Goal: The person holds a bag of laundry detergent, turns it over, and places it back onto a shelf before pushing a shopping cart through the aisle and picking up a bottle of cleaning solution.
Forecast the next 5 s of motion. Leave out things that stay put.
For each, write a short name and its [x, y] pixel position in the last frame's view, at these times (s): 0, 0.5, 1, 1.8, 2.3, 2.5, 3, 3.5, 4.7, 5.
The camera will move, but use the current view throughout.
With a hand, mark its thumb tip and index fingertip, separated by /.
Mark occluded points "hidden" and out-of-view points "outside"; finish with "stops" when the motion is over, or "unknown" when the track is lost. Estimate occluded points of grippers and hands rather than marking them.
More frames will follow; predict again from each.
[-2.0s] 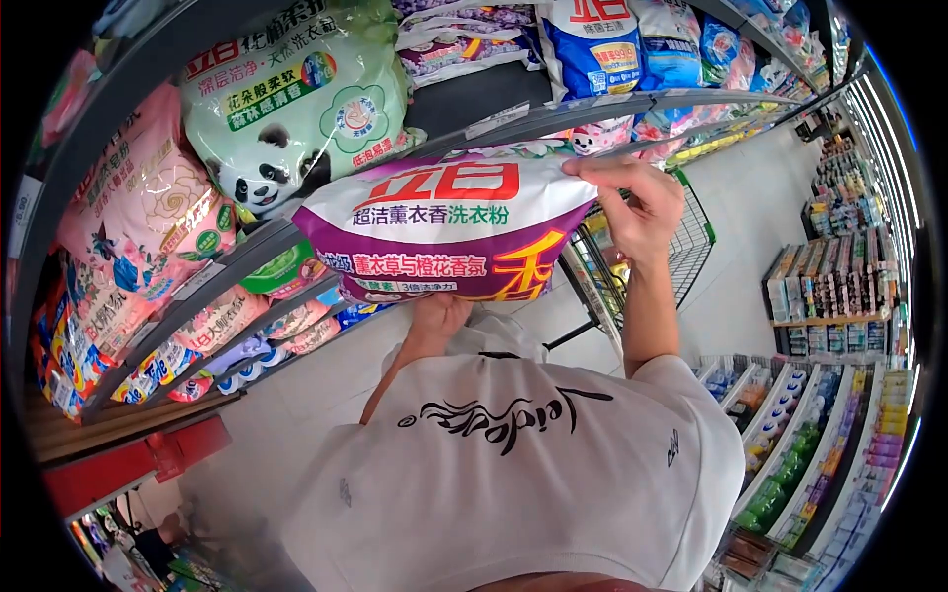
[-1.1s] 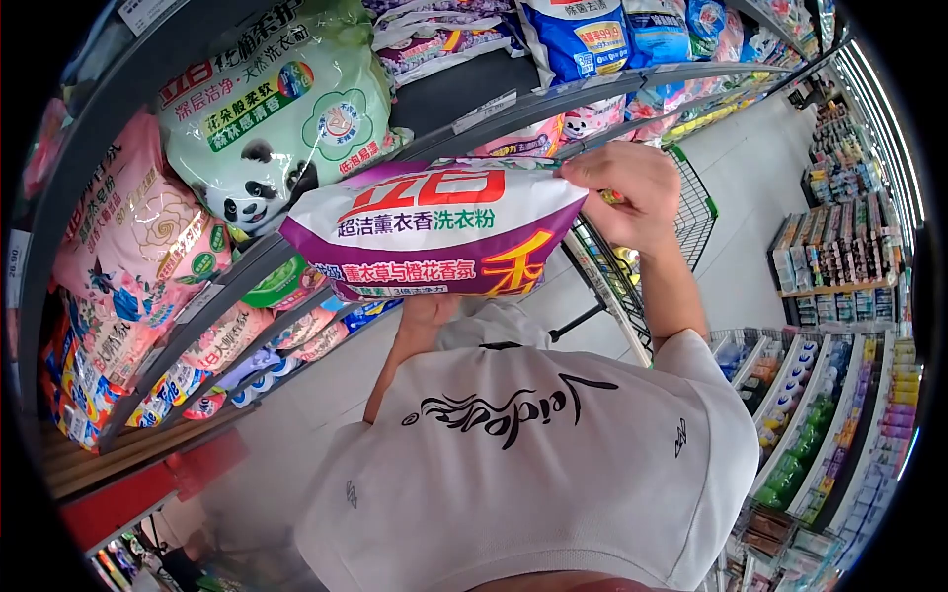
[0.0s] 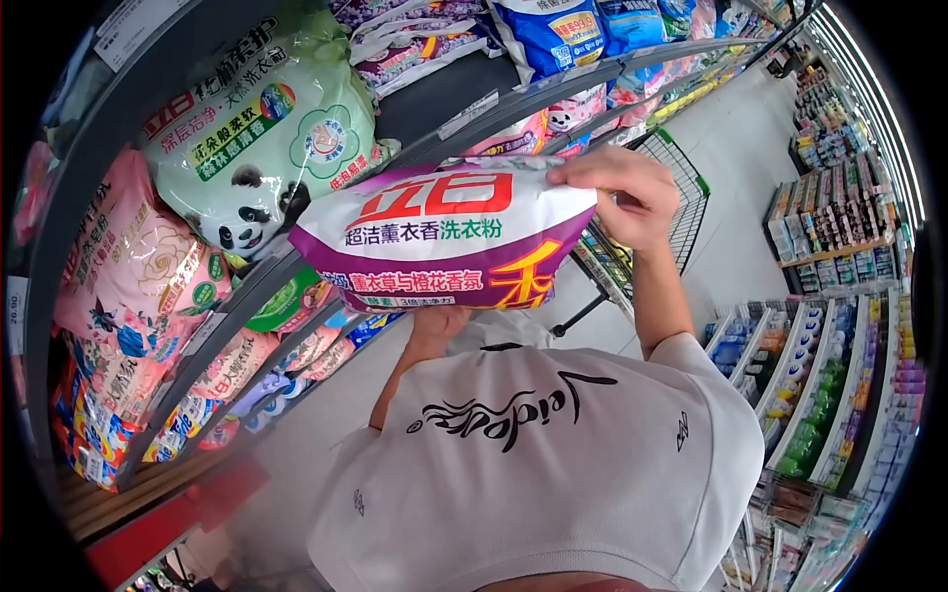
purple and white laundry detergent bag: [437, 249] [421, 252] [417, 253] [427, 270] [418, 265] [415, 259] [418, 184] [456, 165] [445, 157] [449, 164]
left hand: [419, 275]/[446, 244] [402, 287]/[436, 238] [404, 284]/[440, 240] [393, 285]/[425, 234] [402, 293]/[414, 228] [408, 292]/[410, 223] [478, 275]/[454, 213] [310, 267]/[270, 205] [348, 201]/[335, 148] [430, 220]/[377, 169]
right hand: [578, 185]/[570, 178] [572, 194]/[564, 181] [563, 195]/[564, 190] [597, 242]/[594, 228] [549, 235]/[534, 193] [587, 262]/[529, 196] [516, 239]/[524, 165] [562, 201]/[537, 159] [557, 181]/[544, 142] [536, 176]/[534, 142]

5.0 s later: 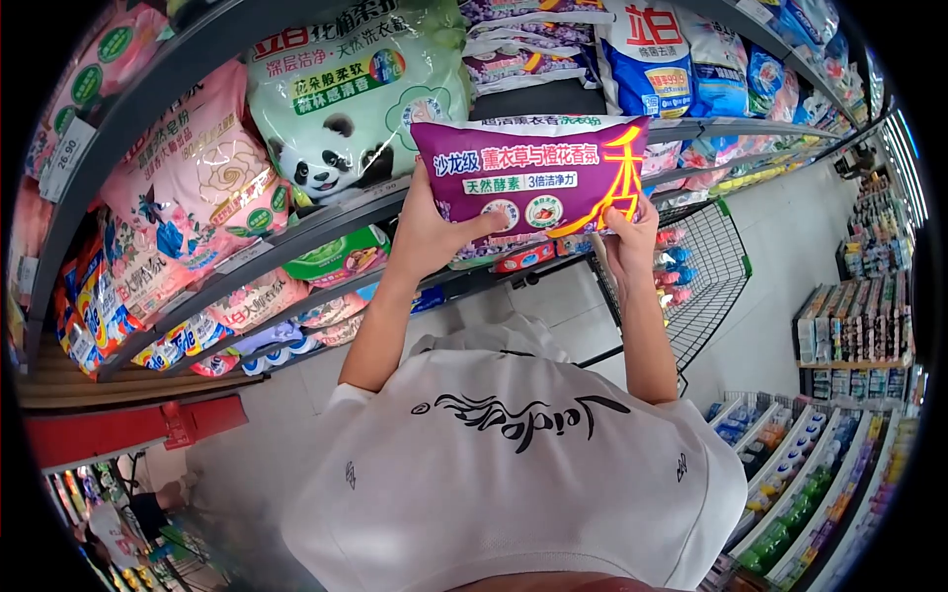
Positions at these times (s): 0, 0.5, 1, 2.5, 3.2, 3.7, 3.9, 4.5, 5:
purple and white laundry detergent bag: [533, 172] [558, 103] [557, 72] [553, 77] [557, 78] stops
left hand: [506, 215]/[468, 156] [538, 130]/[493, 88] [548, 98]/[500, 67] [493, 53]/[491, 35] [479, 45]/[477, 34] [564, 63]/[542, 32] [557, 59]/[530, 38] [552, 53]/[517, 36] [559, 41]/[538, 34]
right hand: [606, 207]/[611, 176] [615, 136]/[626, 117] [607, 96]/[611, 80] [594, 92]/[608, 82] [627, 47]/[623, 35] [573, 69]/[582, 40] [562, 56]/[573, 30] [573, 45]/[584, 27] [576, 44]/[580, 34]

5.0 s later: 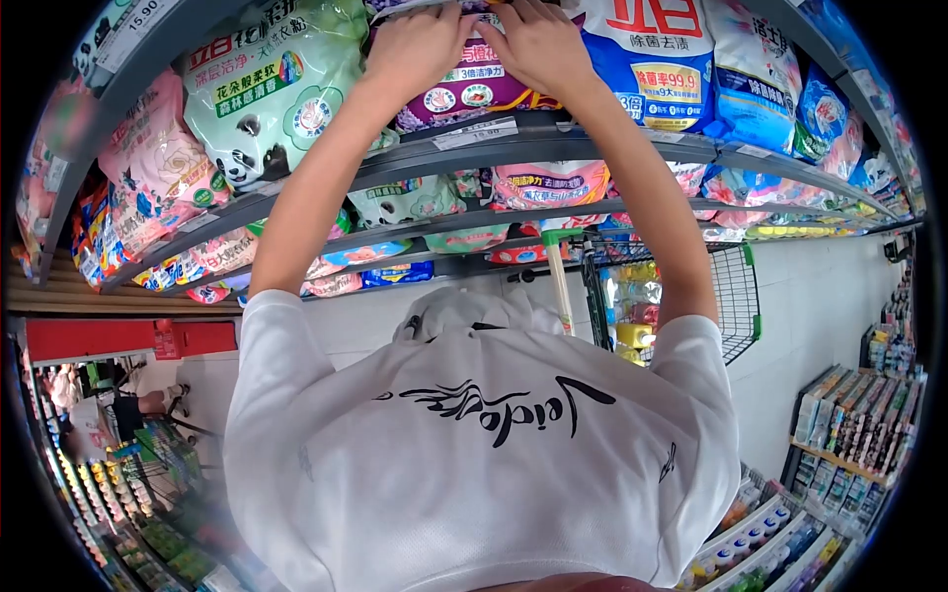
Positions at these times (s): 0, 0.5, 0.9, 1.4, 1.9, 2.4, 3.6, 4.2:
left hand: [472, 21]/[453, 14] [467, 19]/[453, 21] [464, 18]/[439, 24] [465, 29]/[423, 29] [455, 26]/[410, 31] [442, 15]/[415, 16] [458, 69]/[431, 21] [499, 72]/[489, 21]
right hand: [486, 23]/[505, 9] [477, 19]/[501, 9] [496, 17]/[523, 15] [516, 19]/[531, 13] [544, 25]/[546, 16] [590, 16]/[595, 11] [508, 57]/[537, 14] [498, 60]/[531, 20]

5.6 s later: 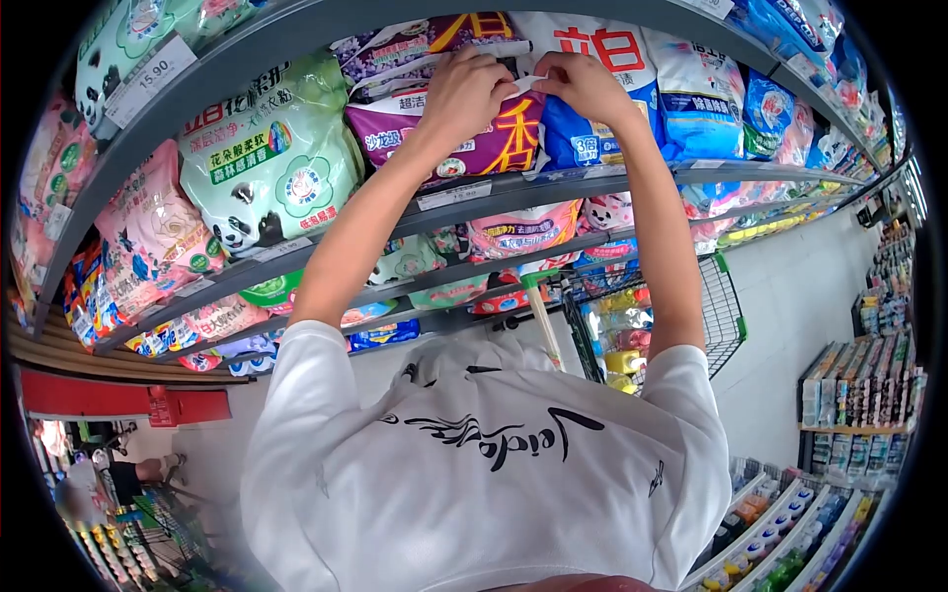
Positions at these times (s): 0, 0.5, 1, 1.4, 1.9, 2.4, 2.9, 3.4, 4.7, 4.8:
purple and white laundry detergent bag: [452, 136] [451, 134] [452, 135] [453, 131] [458, 134] [452, 137] [425, 130] [406, 141] [432, 143] [434, 142]
left hand: [513, 89]/[504, 80] [508, 84]/[497, 82] [505, 90]/[498, 84] [467, 68]/[460, 64] [435, 92]/[410, 91] [432, 105]/[393, 101] [412, 210]/[393, 216] [347, 114]/[352, 102] [364, 104]/[363, 99] [363, 103]/[363, 101]
right hand: [537, 85]/[542, 74] [541, 81]/[542, 75] [530, 91]/[531, 82] [528, 83]/[529, 77] [531, 81]/[530, 75] [532, 80]/[530, 73] [480, 143]/[478, 119] [381, 114]/[377, 87] [440, 92]/[452, 81] [441, 92]/[455, 81]

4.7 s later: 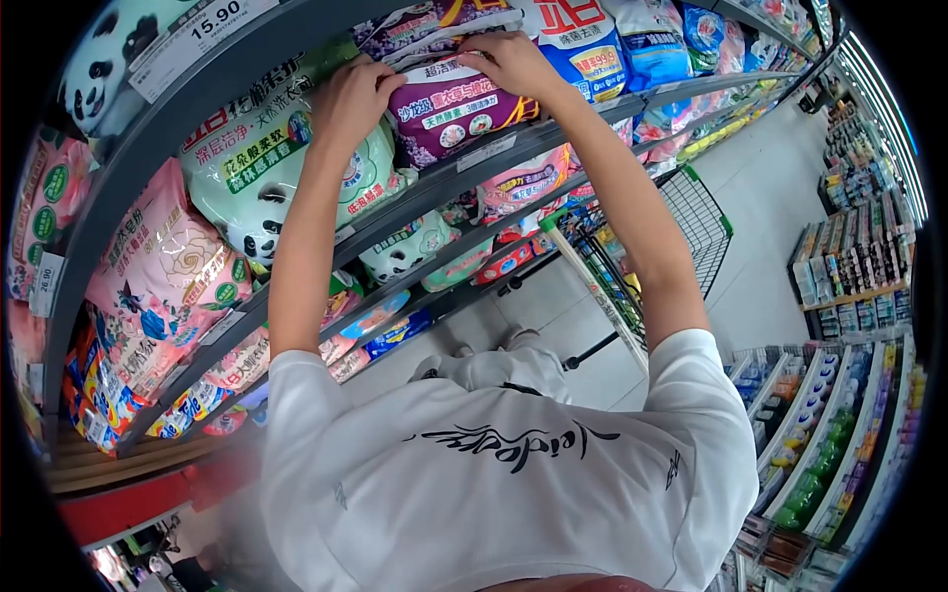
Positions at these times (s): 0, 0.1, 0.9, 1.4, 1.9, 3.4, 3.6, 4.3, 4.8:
purple and white laundry detergent bag: [459, 107] [459, 106] [470, 100] [472, 102] [474, 100] [511, 63] [511, 63] [511, 63] hidden
wire shopping cart with green trim: [640, 259] [640, 259] [640, 259] [640, 259] [640, 259] [691, 234] [702, 236] [728, 226] [744, 207]
left hand: [395, 77]/[387, 75] [391, 78]/[386, 77] [395, 78]/[384, 80] [449, 55]/[439, 53] [448, 58]/[434, 57] [575, 253]/[571, 248] [594, 259]/[587, 258] [643, 240]/[632, 235] [682, 218]/[673, 217]
right hand: [462, 59]/[466, 49] [462, 59]/[467, 49] [532, 37]/[535, 30] [488, 52]/[483, 45] [516, 38]/[515, 33] [644, 366]/[645, 370] [666, 359]/[664, 360] [710, 326]/[711, 322] [737, 296]/[737, 294]

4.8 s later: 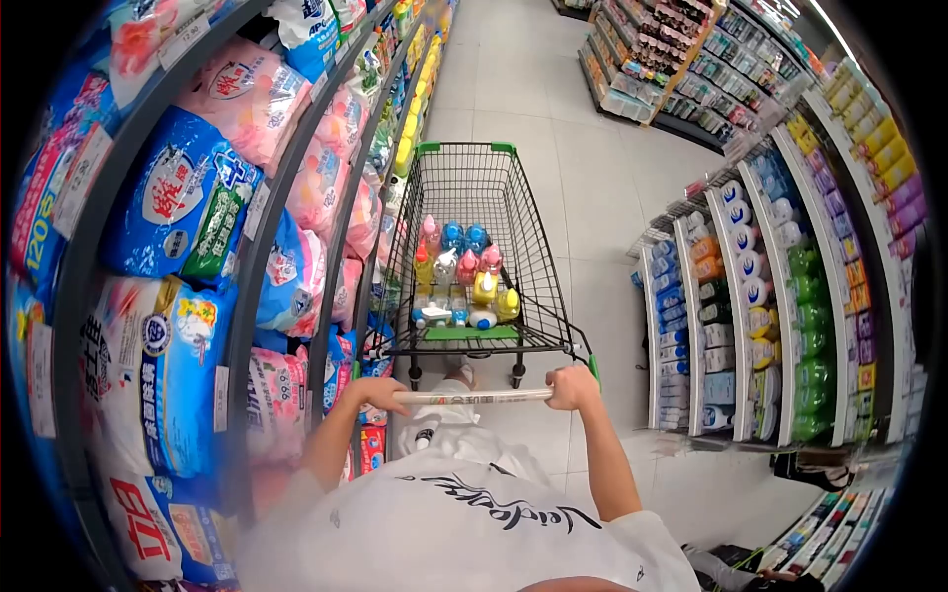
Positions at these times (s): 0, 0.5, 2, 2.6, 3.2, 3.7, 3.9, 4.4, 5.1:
wire shopping cart with green trim: [471, 258] [459, 179] [474, 73] [474, 47] [467, 28] [464, 18] [465, 14] [473, 5] outside
left hand: [407, 418]/[405, 405] [395, 308]/[403, 290] [424, 148]/[426, 142] [434, 101]/[435, 97] [436, 67]/[438, 68] [436, 49]/[439, 47] [436, 44]/[440, 43] [443, 34]/[447, 37] [457, 17]/[460, 21]
right hand: [552, 399]/[552, 387] [538, 298]/[543, 288] [533, 137]/[533, 133] [527, 94]/[527, 92] [516, 63]/[517, 63] [512, 49]/[512, 50] [511, 44]/[511, 44] [511, 32]/[511, 30] [517, 16]/[517, 14]

